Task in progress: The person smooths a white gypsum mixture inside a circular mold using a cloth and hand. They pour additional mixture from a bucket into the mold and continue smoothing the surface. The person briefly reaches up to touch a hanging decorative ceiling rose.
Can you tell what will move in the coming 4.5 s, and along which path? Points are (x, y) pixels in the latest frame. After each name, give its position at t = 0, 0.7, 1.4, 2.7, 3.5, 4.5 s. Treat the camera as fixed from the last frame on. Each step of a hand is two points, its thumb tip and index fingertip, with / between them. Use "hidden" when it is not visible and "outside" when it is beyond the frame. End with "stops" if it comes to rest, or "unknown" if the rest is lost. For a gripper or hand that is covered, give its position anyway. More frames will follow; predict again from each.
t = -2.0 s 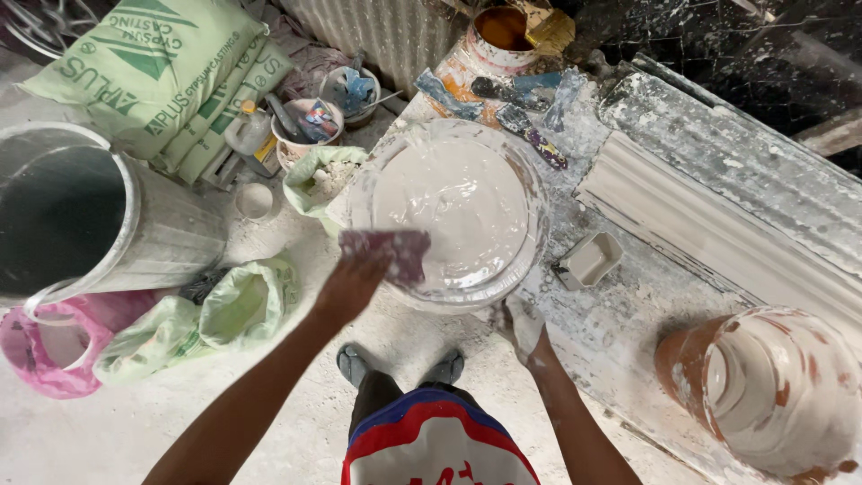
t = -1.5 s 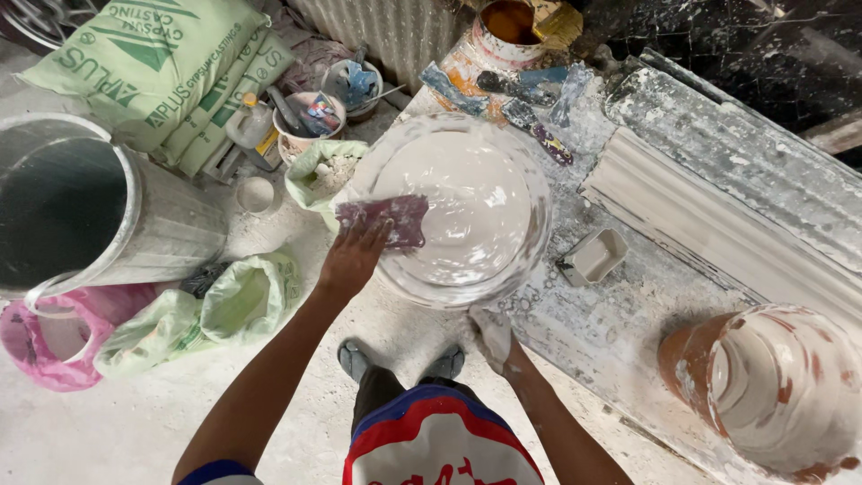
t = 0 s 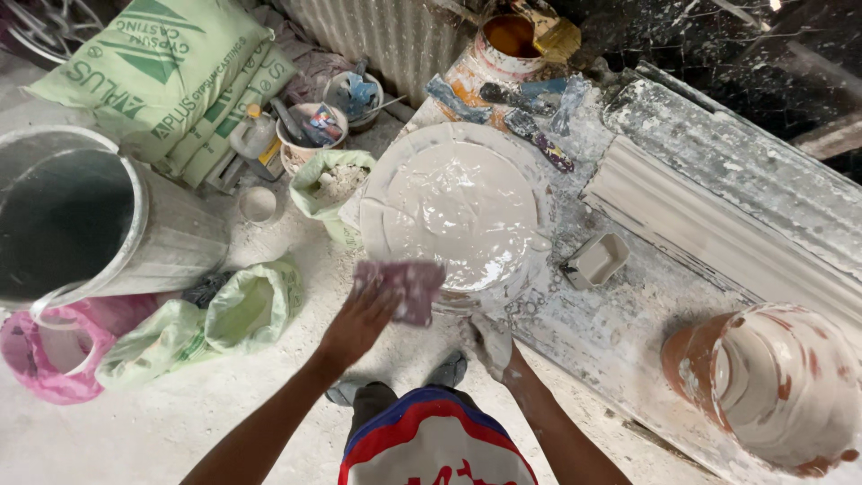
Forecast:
purple plastic scraper: (401, 290) (413, 285) (495, 277) (298, 227) (286, 219) (337, 169)
round plaster mold: (458, 220) (457, 224) (450, 235) stops
left hand: (369, 313)/(398, 291) (396, 316)/(412, 285) (482, 311)/(488, 285) (315, 251)/(303, 237) (285, 243)/(263, 222) (325, 198)/(336, 172)
right hand: (477, 316)/(468, 323) (475, 322)/(467, 335) (496, 277)/(482, 274) (415, 246)/(408, 209) (465, 187)/(483, 176) (425, 216)/(474, 207)

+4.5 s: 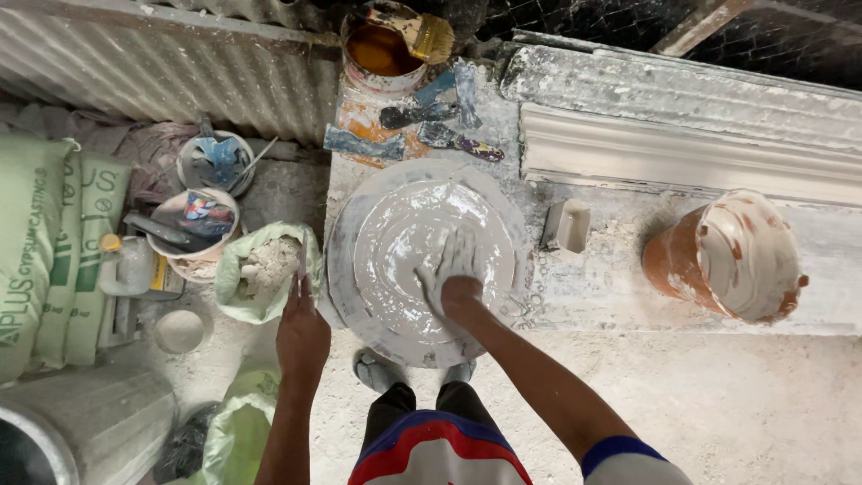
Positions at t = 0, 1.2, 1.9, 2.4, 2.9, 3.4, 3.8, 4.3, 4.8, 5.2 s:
purple plastic scraper: (302, 273) (275, 292) (273, 293) (275, 296) (273, 295) (270, 300) (268, 301) (276, 305) (261, 307) (264, 304)
left hand: (310, 311)/(303, 276) (286, 330)/(277, 301) (286, 334)/(276, 301) (286, 335)/(277, 305) (285, 333)/(275, 306) (283, 339)/(278, 319) (283, 341)/(273, 318) (287, 341)/(282, 324) (278, 349)/(271, 332) (276, 347)/(270, 330)
right hand: (418, 266)/(455, 231) (418, 298)/(430, 257) (400, 275)/(418, 233) (415, 276)/(447, 241) (393, 313)/(421, 273) (415, 271)/(444, 226) (387, 278)/(405, 237) (379, 298)/(399, 251) (510, 176)/(492, 170) (523, 164)/(505, 161)

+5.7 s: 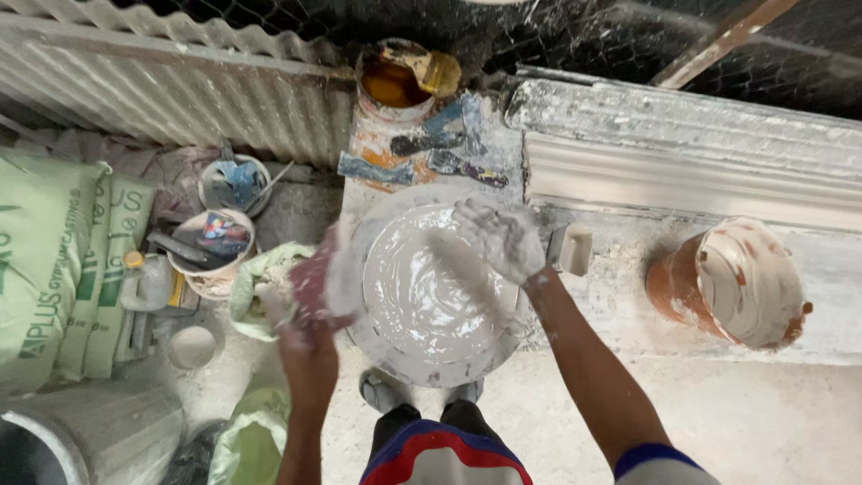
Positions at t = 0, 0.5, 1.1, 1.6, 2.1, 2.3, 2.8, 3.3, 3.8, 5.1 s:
purple plastic scraper: (315, 287) (446, 240) (444, 257) (361, 254) (366, 273) (357, 281) (322, 232) (372, 217) (384, 237) (377, 231)
round plaster mold: (435, 284) (435, 284) (435, 284) (435, 284) (427, 269) (430, 263) (429, 283) stops
left hand: (321, 312)/(328, 315) (442, 271)/(448, 268) (442, 286)/(444, 277) (369, 279)/(356, 264) (373, 301)/(364, 279) (365, 311)/(359, 291) (324, 258)/(322, 253) (348, 231)/(358, 225) (353, 255)/(381, 237) (342, 241)/(369, 230)
right hand: (499, 207)/(471, 201) (479, 195)/(457, 187) (457, 189)/(444, 192) (535, 265)/(538, 291) (505, 321)/(497, 324) (528, 280)/(521, 290) (529, 288)/(533, 283) stops

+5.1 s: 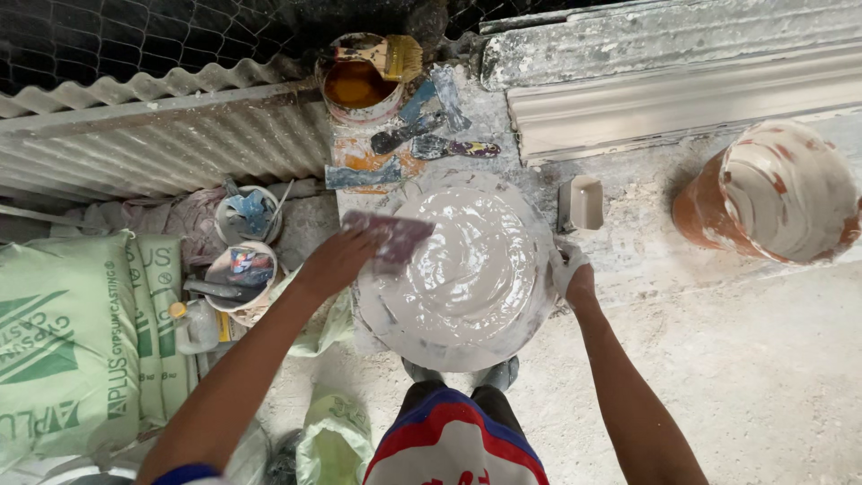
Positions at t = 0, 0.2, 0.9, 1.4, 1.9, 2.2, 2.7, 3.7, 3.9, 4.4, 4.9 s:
purple plastic scraper: (389, 236) (396, 225) (405, 224) (342, 240) (374, 300) (386, 236) (381, 333) (416, 338) (390, 291) (412, 324) (420, 211)
left hand: (359, 254)/(382, 237) (373, 244)/(394, 221) (382, 248)/(401, 223) (306, 268)/(341, 245) (346, 312)/(373, 289) (361, 260)/(383, 235) (359, 365)/(379, 339) (395, 375)/(406, 344) (376, 331)/(383, 302) (398, 351)/(411, 323) (389, 230)/(410, 210)
right hand: (551, 249)/(557, 242) (551, 248)/(556, 238) (553, 257)/(557, 245) (554, 258)/(561, 248) (558, 260)/(563, 250) (555, 262)/(558, 251) (553, 285)/(552, 278) (525, 333)/(519, 343) (519, 344)/(512, 357) (530, 325)/(521, 334) (549, 333)/(536, 336)

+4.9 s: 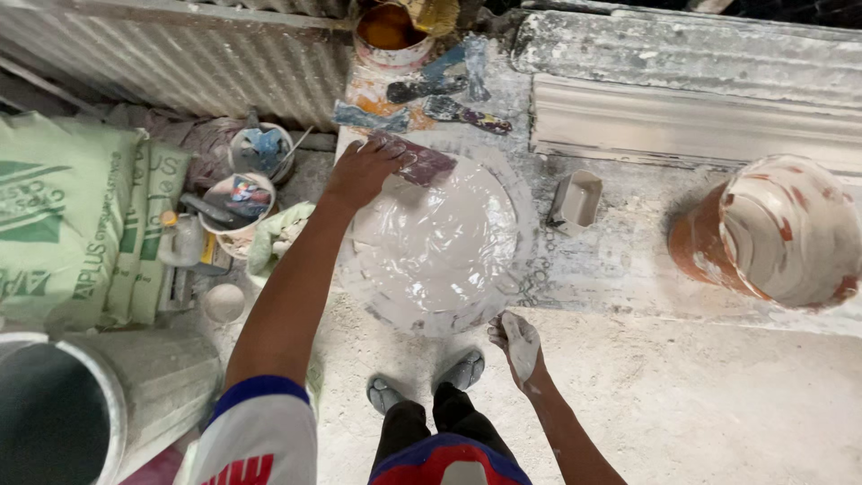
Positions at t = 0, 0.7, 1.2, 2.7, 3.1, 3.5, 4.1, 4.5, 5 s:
purple plastic scraper: (412, 160) (372, 249) (386, 280) (412, 170) (362, 199) (390, 165) (365, 219) (422, 149) (408, 162)
left hand: (377, 169)/(403, 157) (340, 271)/(364, 251) (361, 310)/(376, 290) (378, 188)/(399, 168) (326, 219)/(352, 197) (354, 181)/(379, 163) (325, 229)/(353, 214) (387, 155)/(408, 144) (371, 162)/(396, 152)
right hand: (507, 316)/(496, 317) (535, 269)/(525, 266) (514, 305)/(502, 314) (520, 299)/(512, 306) stops

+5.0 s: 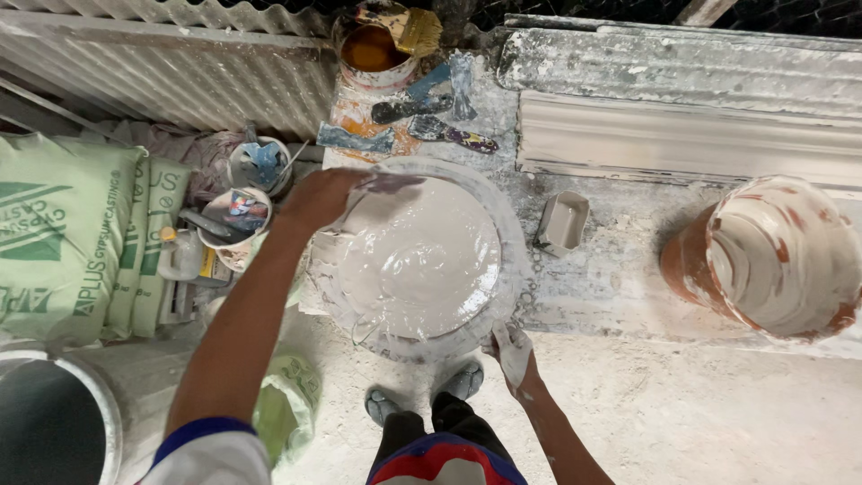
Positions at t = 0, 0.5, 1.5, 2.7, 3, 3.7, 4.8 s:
purple plastic scraper: (382, 187) (381, 195) (333, 240) (346, 269) (314, 293) (349, 285) (367, 394)
left hand: (345, 188)/(371, 178) (354, 204)/(370, 194) (293, 252)/(321, 234) (325, 292)/(337, 268) (279, 320)/(298, 291) (307, 294)/(328, 281) (311, 407)/(344, 393)
right hand: (499, 324)/(491, 334) (505, 323)/(497, 335) (503, 319)/(495, 329) (478, 338)/(466, 347) (472, 342)/(458, 351) (443, 354)/(432, 360) (356, 354)/(350, 373)

